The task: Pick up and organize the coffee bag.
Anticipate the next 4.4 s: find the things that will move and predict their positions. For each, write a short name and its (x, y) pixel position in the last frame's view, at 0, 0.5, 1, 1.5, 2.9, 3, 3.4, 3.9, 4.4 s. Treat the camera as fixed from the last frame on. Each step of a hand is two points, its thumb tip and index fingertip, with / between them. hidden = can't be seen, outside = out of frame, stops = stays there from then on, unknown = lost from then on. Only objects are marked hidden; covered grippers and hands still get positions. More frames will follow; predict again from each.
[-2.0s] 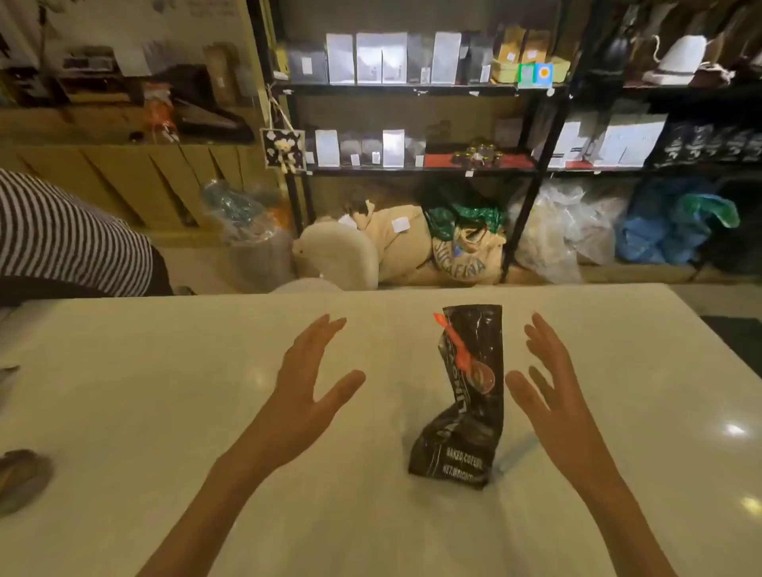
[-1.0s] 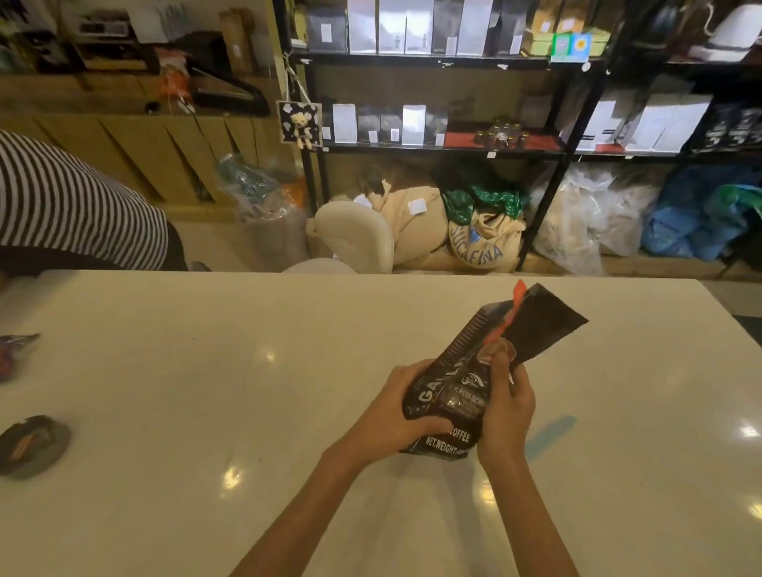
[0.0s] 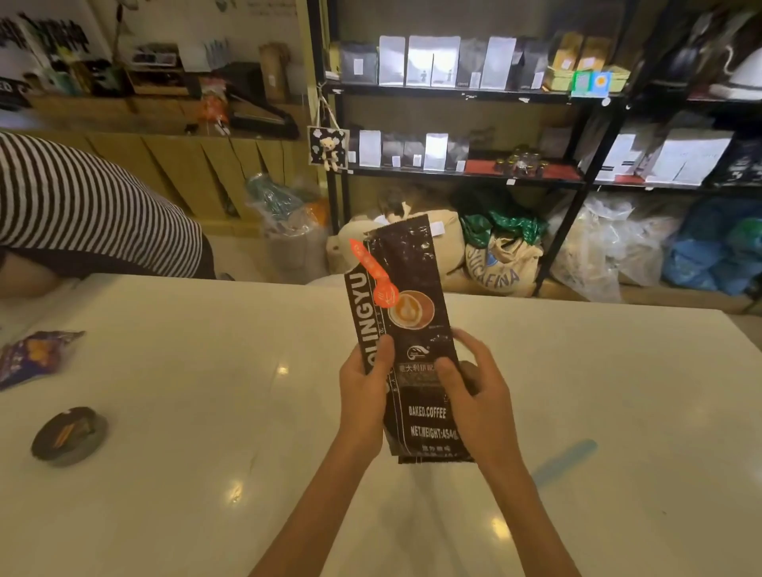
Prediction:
dark brown coffee bag: (410, 345) (396, 323) (384, 314) (389, 310) (519, 335) (502, 342) (445, 353) (462, 354) (467, 382)
left hand: (390, 338)/(397, 329) (364, 310)/(380, 305) (341, 307)/(366, 300) (353, 295)/(374, 289) (467, 368)/(451, 380) (462, 367)/(446, 337) (423, 342)/(438, 344) (422, 345)/(432, 334) (447, 392)/(421, 349)
right hand: (433, 363)/(445, 334) (419, 422)/(440, 393) (439, 407)/(460, 384) (421, 416)/(441, 394) (532, 364)/(551, 361) (505, 373)/(533, 335) (469, 357)/(465, 358) (475, 368)/(471, 352) (462, 401)/(484, 375)

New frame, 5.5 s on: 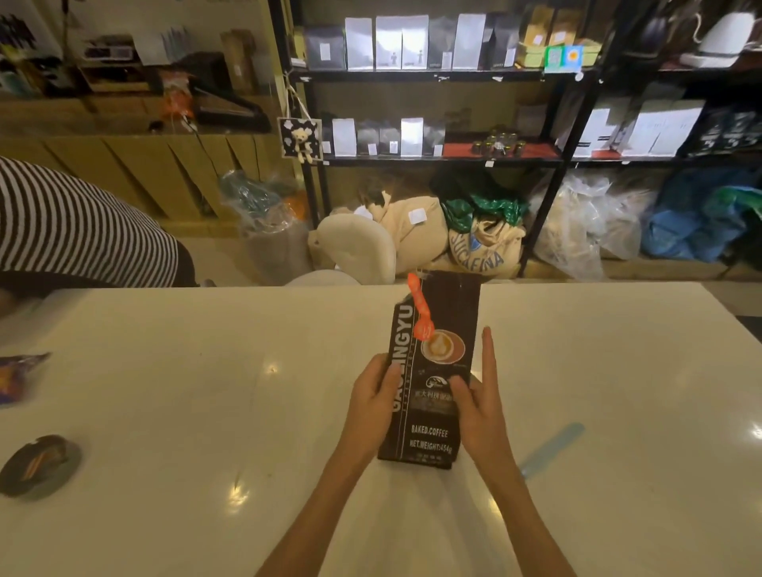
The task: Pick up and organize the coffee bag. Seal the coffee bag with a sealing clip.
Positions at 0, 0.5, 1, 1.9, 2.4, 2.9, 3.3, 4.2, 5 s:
dark brown coffee bag: (432, 371) (428, 348) (413, 386) (432, 396) (420, 391) (422, 396) (419, 391) (422, 401) (410, 407)
light blue sealing clip: (551, 451) (551, 451) (551, 451) (416, 408) (422, 408) (427, 421) (518, 366) (509, 457) (509, 457)
left hand: (398, 364)/(408, 368) (387, 343)/(403, 356) (376, 372)/(375, 352) (398, 383)/(409, 407) (389, 373)/(404, 392) (381, 375)/(400, 399) (411, 396)/(415, 379) (407, 395)/(416, 369) (391, 353)/(383, 350)
right hand: (452, 379)/(480, 332) (454, 357)/(440, 323) (534, 454)/(516, 412) (421, 403)/(413, 398) (416, 413)/(409, 383) (430, 425)/(418, 397) (535, 376)/(527, 377) (437, 399)/(440, 374) (425, 363)/(428, 364)

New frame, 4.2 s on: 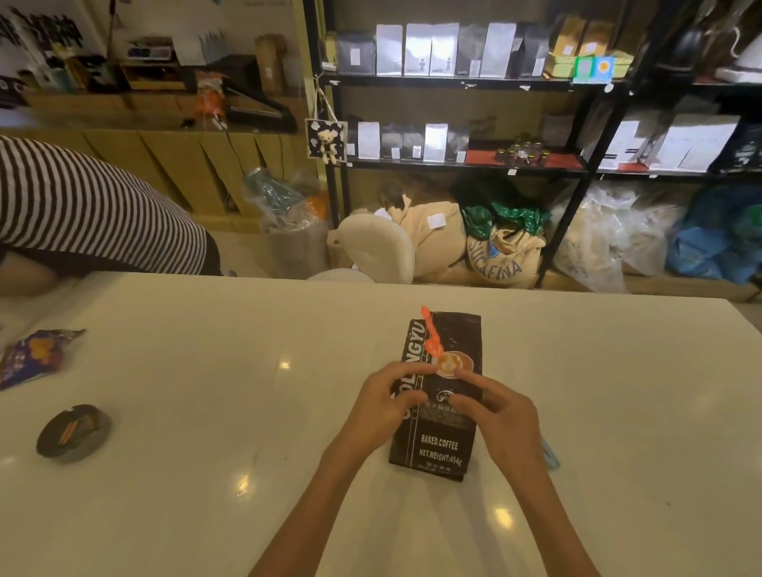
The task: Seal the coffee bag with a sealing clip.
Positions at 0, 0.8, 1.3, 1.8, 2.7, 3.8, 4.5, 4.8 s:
dark brown coffee bag: (438, 395) (426, 400) (422, 405) (426, 417) (432, 426) (433, 427) stops
light blue sealing clip: (548, 453) (548, 453) (548, 453) (548, 453) (527, 413) (487, 394) (416, 375) (420, 378)
left hand: (423, 389)/(434, 364) (410, 347)/(402, 343) (392, 364)/(401, 383) (401, 392)/(402, 386) (422, 418)/(411, 389) (423, 418)/(410, 391) stops
right hand: (453, 395)/(457, 370) (443, 358)/(445, 361) (448, 373)/(437, 381) (472, 400)/(471, 393) (561, 441)/(560, 437) (532, 410)/(525, 419) (462, 387)/(462, 377) (470, 389)/(466, 381)

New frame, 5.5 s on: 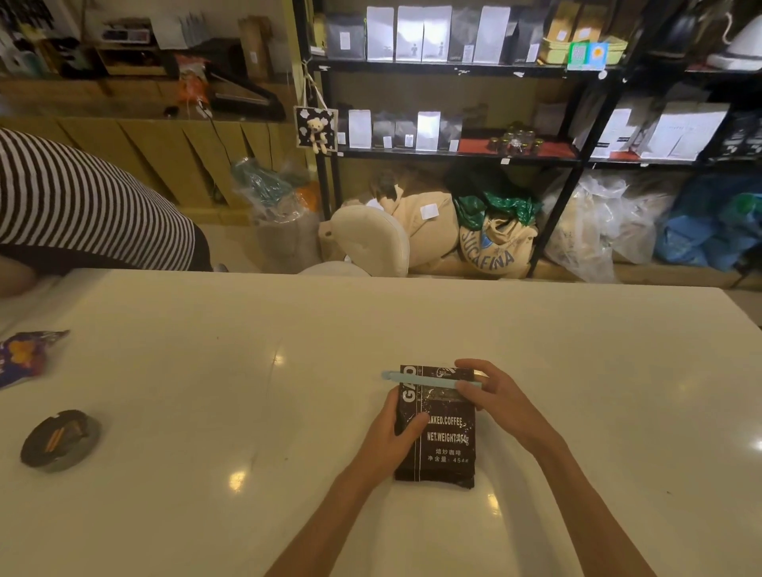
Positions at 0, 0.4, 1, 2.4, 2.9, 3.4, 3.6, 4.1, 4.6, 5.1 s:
dark brown coffee bag: (436, 426) (436, 425) (435, 425) (435, 428) (434, 429) (434, 431) (433, 431) (427, 422) (432, 409) (464, 402)
light blue sealing clip: (432, 382) (429, 381) (428, 380) (428, 384) (426, 385) (425, 387) (425, 387) (417, 378) (429, 366) (462, 357)
left hand: (427, 414)/(417, 386) (428, 413)/(417, 384) (426, 411)/(418, 383) (395, 378)/(395, 373) (396, 382)/(387, 378) (395, 383)/(386, 382) (394, 382)/(385, 383) (408, 380)/(400, 379) (422, 381)/(412, 382) (444, 371)/(445, 380)
right hand: (458, 382)/(454, 365) (444, 383)/(449, 367) (432, 384)/(431, 382) (431, 387)/(436, 387) (428, 391)/(435, 388) (428, 393)/(434, 389) (428, 392)/(435, 390) (435, 385)/(438, 383) (459, 382)/(445, 389) (498, 375)/(478, 389)

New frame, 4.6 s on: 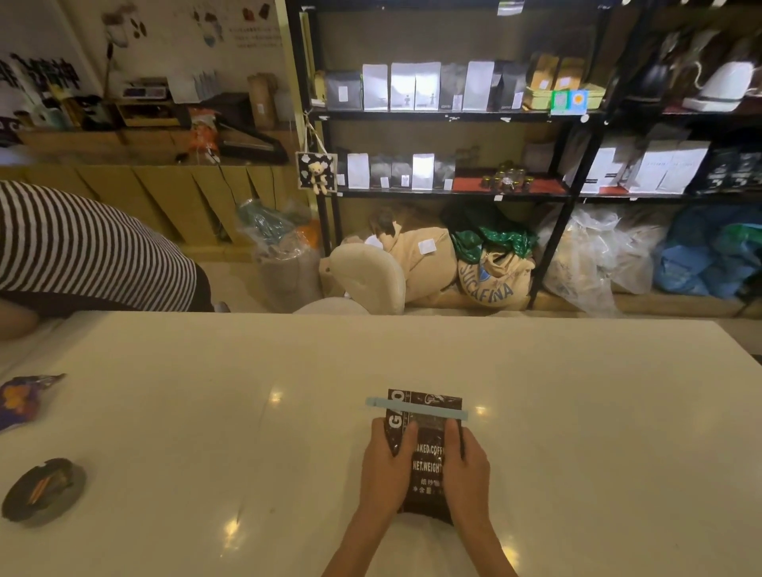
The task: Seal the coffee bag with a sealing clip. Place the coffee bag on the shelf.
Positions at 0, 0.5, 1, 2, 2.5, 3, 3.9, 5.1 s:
dark brown coffee bag: (424, 453) (456, 445) (475, 452) outside outside outside outside (729, 194)
light blue sealing clip: (418, 408) (447, 399) (465, 409) (624, 532) outside outside outside (713, 178)
left hand: (413, 424)/(404, 425) (435, 413)/(437, 422) (446, 423)/(458, 436) (593, 534)/(611, 559) outside outside outside (714, 184)/(707, 186)
right hand: (450, 424)/(437, 431) (489, 417)/(470, 431) (508, 432)/(487, 443) outside outside unknown

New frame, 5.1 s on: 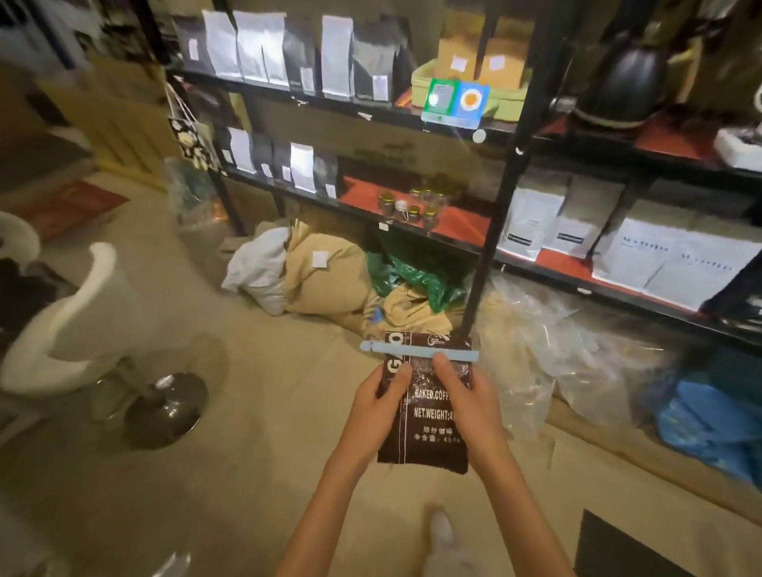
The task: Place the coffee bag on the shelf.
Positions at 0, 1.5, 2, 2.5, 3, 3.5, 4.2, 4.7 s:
dark brown coffee bag: (426, 402) (313, 160) (335, 151) (344, 175) (345, 181) (355, 187) stops
light blue sealing clip: (420, 351) (316, 145) (337, 144) (346, 166) (346, 172) (360, 178) stops
left hand: (410, 366)/(416, 360) (311, 145)/(312, 145) (330, 154)/(337, 139) (330, 161)/(340, 157) (333, 160)/(344, 157) (349, 171)/(357, 164) stops
right hand: (435, 356)/(433, 355) (318, 145)/(326, 144) (342, 146)/(346, 144) (350, 168)/(353, 164) (348, 174)/(353, 169) (355, 206)/(365, 199) (356, 202)/(359, 205) (355, 197)/(359, 201)

